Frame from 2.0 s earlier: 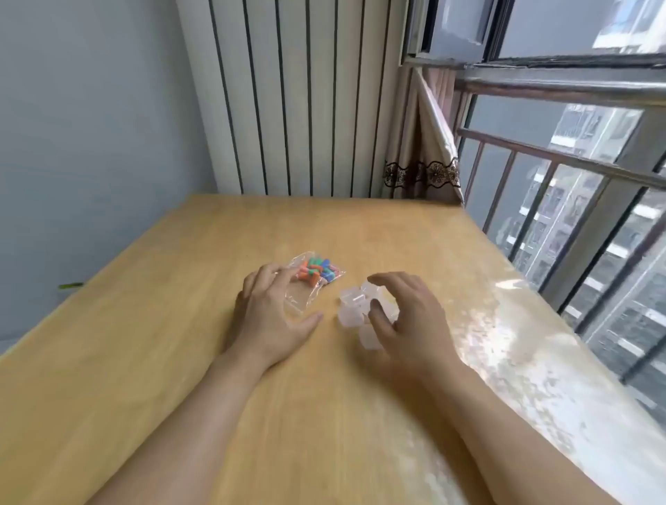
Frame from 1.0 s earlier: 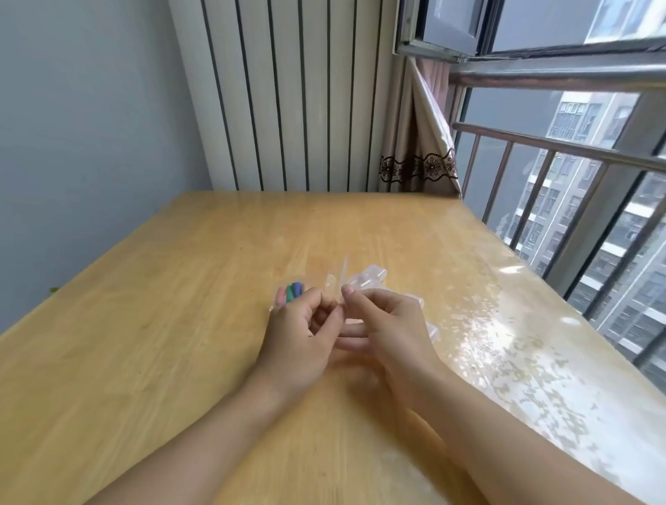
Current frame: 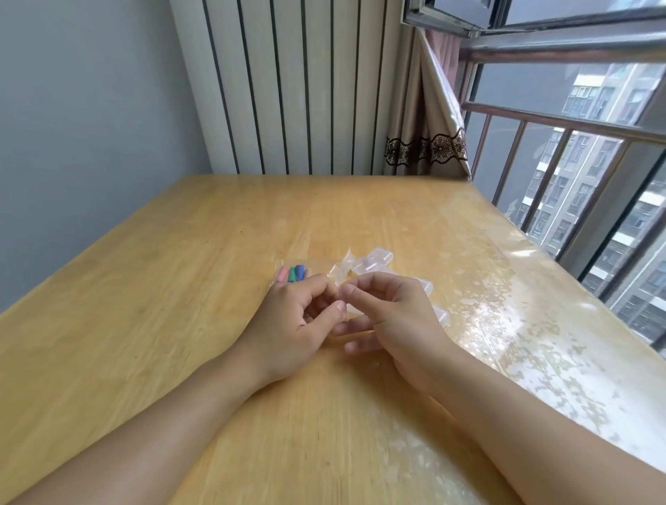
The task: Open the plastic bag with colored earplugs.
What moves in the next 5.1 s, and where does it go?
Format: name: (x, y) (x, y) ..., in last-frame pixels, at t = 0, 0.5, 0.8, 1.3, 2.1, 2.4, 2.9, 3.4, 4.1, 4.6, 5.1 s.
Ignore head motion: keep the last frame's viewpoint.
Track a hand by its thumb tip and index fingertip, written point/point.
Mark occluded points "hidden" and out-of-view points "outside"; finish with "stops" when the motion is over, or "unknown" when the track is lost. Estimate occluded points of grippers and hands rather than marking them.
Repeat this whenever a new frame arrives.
clear plastic bag of colored earplugs: (310, 273) (313, 273) (315, 273) (326, 292) (317, 278) stops
left hand: (342, 298)/(337, 311) (345, 298)/(334, 315) (345, 296)/(331, 317) (344, 292)/(333, 292) (358, 312)/(348, 305) (347, 310)/(352, 312) (337, 299)/(344, 315) (328, 295)/(336, 308) (336, 304)/(345, 312) (333, 297)/(341, 315) (332, 297)/(338, 317)
right hand: (340, 288)/(338, 298) (342, 289)/(340, 301) (341, 281)/(340, 305) (348, 300)/(343, 310) (338, 301)/(346, 311) (340, 306)/(340, 315) (344, 308)/(339, 318) (339, 308)/(333, 316) (341, 305)/(333, 315) (348, 308)/(345, 321) (342, 301)/(341, 318)

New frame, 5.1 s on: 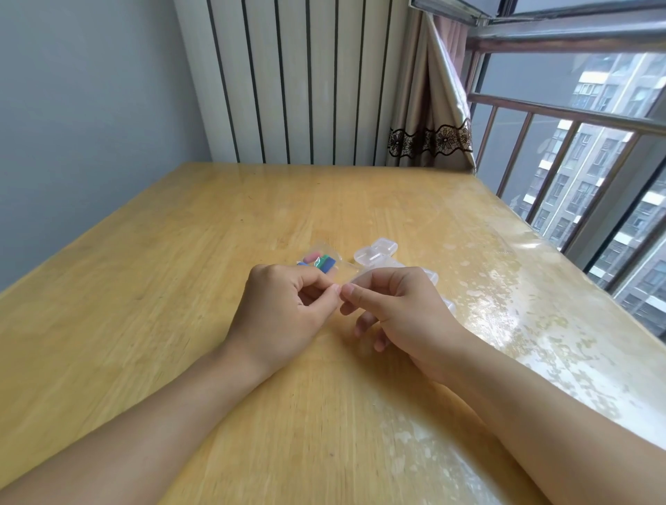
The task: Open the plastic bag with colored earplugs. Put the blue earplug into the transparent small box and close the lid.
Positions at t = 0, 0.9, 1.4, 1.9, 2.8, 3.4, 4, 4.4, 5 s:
clear plastic bag of colored earplugs: (322, 267) (326, 293) (322, 297) (314, 283) (286, 281) (295, 283) (301, 273) (308, 280) (278, 258)
blue foam earplug: hidden hidden hidden hidden (332, 327) (332, 296) (311, 293) stops
small transparent hinged box: (447, 305) (447, 305) (447, 305) (447, 305) (447, 305) (447, 305) (440, 303) (434, 301) (355, 287)
left hand: (336, 286)/(342, 306) (289, 271)/(292, 282) (303, 281)/(303, 283) (292, 252)/(282, 234) (253, 258)/(251, 238) (307, 296)/(296, 275) (312, 294)/(299, 277) (329, 295)/(316, 272) (367, 309)/(354, 276)
right hand: (345, 290)/(345, 308) (378, 302)/(364, 274) (370, 306)/(359, 296) (358, 301)/(360, 302) (367, 303)/(365, 304) (337, 297)/(341, 299) (379, 286)/(381, 274) (422, 311)/(424, 287) (357, 296)/(353, 277)

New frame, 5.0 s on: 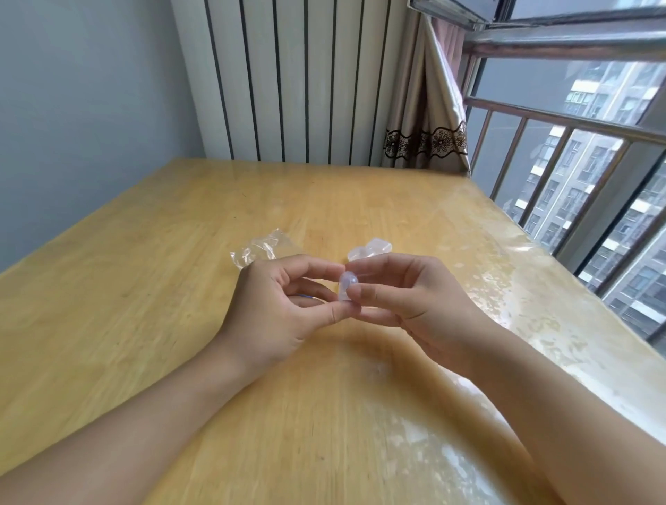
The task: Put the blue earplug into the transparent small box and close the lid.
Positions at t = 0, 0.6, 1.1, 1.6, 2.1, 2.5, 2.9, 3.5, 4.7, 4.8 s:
clear plastic bag of colored earplugs: (268, 253) (268, 253) (268, 253) (268, 253) (268, 253) (268, 253) (283, 272) (296, 271) (305, 273) (306, 273)
blue foam earplug: (304, 292) (304, 292) (304, 292) (304, 292) (304, 292) (304, 292) (304, 292) hidden (330, 282) (330, 283)
blue foam earplug: hidden hidden hidden (292, 270) (292, 270) (293, 272) (295, 273) (313, 280) hidden hidden
small transparent hinged box: (349, 286) (341, 280) (348, 288) (355, 312) (380, 320) (391, 332) stops
left hand: (361, 309)/(348, 276) (353, 296)/(352, 264) (366, 303)/(359, 271) (355, 317)/(366, 296) (357, 334)/(361, 314) (301, 254)/(298, 238) (307, 295)/(296, 280) (297, 274)/(311, 290) (317, 272)/(319, 276) (315, 269)/(317, 276)
right hand: (351, 296)/(347, 276) (351, 307)/(347, 241) (353, 283)/(346, 286) (351, 304)/(349, 314) (389, 295)/(379, 300) (387, 272)/(391, 267) (303, 292)/(298, 284) (317, 296)/(322, 305) (327, 286)/(329, 287) (329, 292)/(331, 287)

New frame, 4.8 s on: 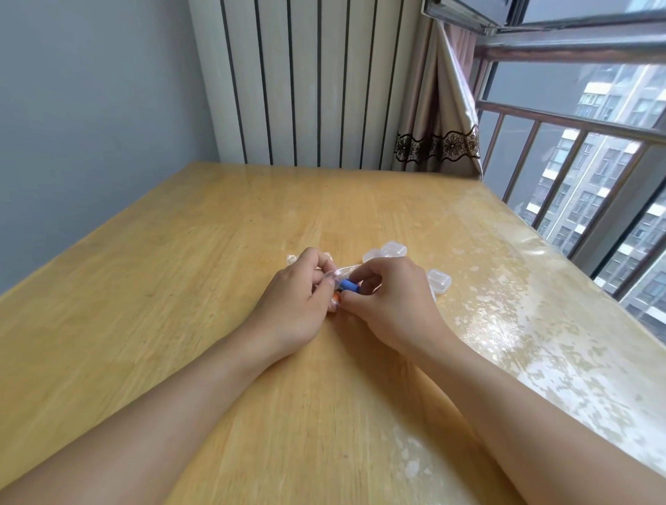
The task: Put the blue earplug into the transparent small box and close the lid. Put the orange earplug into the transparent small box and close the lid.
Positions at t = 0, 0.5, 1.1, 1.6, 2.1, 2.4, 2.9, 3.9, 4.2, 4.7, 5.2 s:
blue foam earplug: (349, 285) (366, 261) (421, 295) (411, 323) (411, 319) (402, 321) (400, 330) (396, 334) (397, 334) (397, 330) (515, 274)
blue foam earplug: hidden (353, 265) (409, 310) (398, 336) (392, 332) (392, 337) (392, 332) (384, 334) (386, 333) (388, 335) (508, 272)
small transparent hinged box: (411, 334) (411, 334) (411, 334) (413, 346) (405, 338) (405, 338) (403, 335) (395, 334) (396, 334) (395, 333) (512, 275)
left hand: (334, 271)/(336, 278) (323, 268)/(323, 274) (406, 352)/(406, 325) (404, 355)/(393, 351) (405, 349)/(389, 348) (404, 351)/(392, 344) (401, 348)/(389, 343) (400, 359)/(398, 317) (387, 348)/(383, 334) (393, 348)/(389, 337) (373, 320)/(376, 302)
right hand: (346, 293)/(348, 289) (361, 268)/(351, 262) (418, 305)/(406, 302) (408, 332)/(393, 325) (413, 328)/(391, 321) (415, 329)/(385, 320) (404, 331)/(390, 322) (399, 347)/(381, 324) (398, 347)/(382, 322) (389, 354)/(386, 332) (500, 280)/(512, 268)

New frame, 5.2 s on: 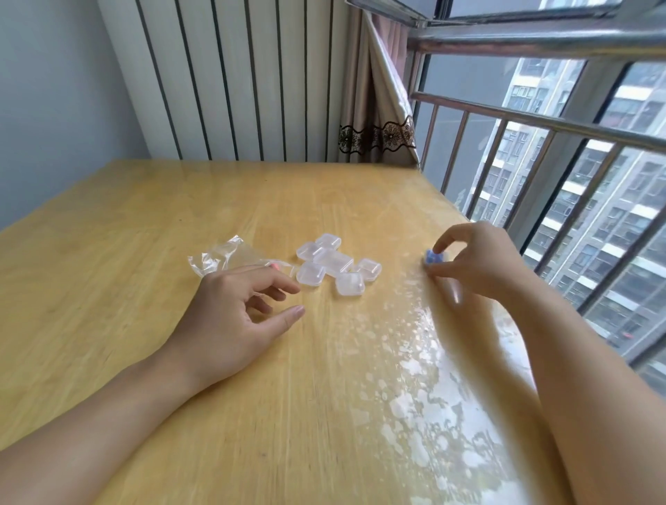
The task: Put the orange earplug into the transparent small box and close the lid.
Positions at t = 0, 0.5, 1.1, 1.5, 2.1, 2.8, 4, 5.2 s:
clear plastic bag of colored earplugs: (234, 259) (234, 259) (234, 259) (234, 259) (234, 259) (234, 259) (256, 280) (253, 280)
small transparent hinged box: (350, 284) (340, 288) (287, 291) (288, 292) (285, 286) (313, 318) (320, 332) (320, 332)
left hand: (299, 313)/(300, 296) (300, 311)/(299, 294) (300, 303)/(301, 271) (303, 311)/(303, 279) (292, 301)/(294, 275) (296, 324)/(284, 335) (279, 314)/(289, 287) (277, 310)/(254, 240)
right hand: (427, 264)/(437, 251) (336, 295)/(346, 280) (298, 314)/(299, 284) (296, 301)/(296, 287) (315, 286)/(301, 274) (320, 303)/(315, 304) (291, 278)/(291, 285) (294, 306)/(287, 320)

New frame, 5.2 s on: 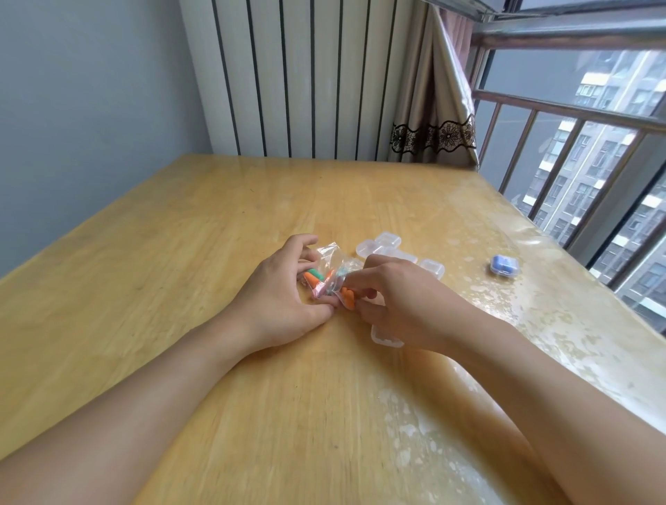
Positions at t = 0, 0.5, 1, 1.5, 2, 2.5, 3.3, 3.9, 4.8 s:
small transparent hinged box: (386, 337) (386, 337) (386, 337) (386, 337) (386, 337) (386, 337) (386, 337) (392, 328) (382, 299)
orange foam earplug: (349, 301) (349, 300) (351, 299) (398, 264) (369, 281) (384, 321) (383, 327) (381, 332) (370, 302)
orange foam earplug: hidden hidden (361, 291) (404, 254) (382, 293) (406, 316) (398, 332) (395, 335) (381, 316)
left hand: (341, 305)/(320, 234) (342, 303)/(337, 281) (344, 305)/(334, 288) (349, 278)/(332, 250) (373, 300)/(381, 275) (384, 336)/(396, 317) (385, 333)/(410, 319) (397, 353)/(385, 287) (369, 309)/(375, 277)
right hand: (358, 302)/(354, 315) (351, 300)/(332, 300) (351, 302)/(348, 293) (393, 263)/(401, 268) (377, 282)/(385, 294) (409, 307)/(408, 311) (389, 316)/(399, 327) (402, 321)/(400, 307) (379, 299)/(370, 288)

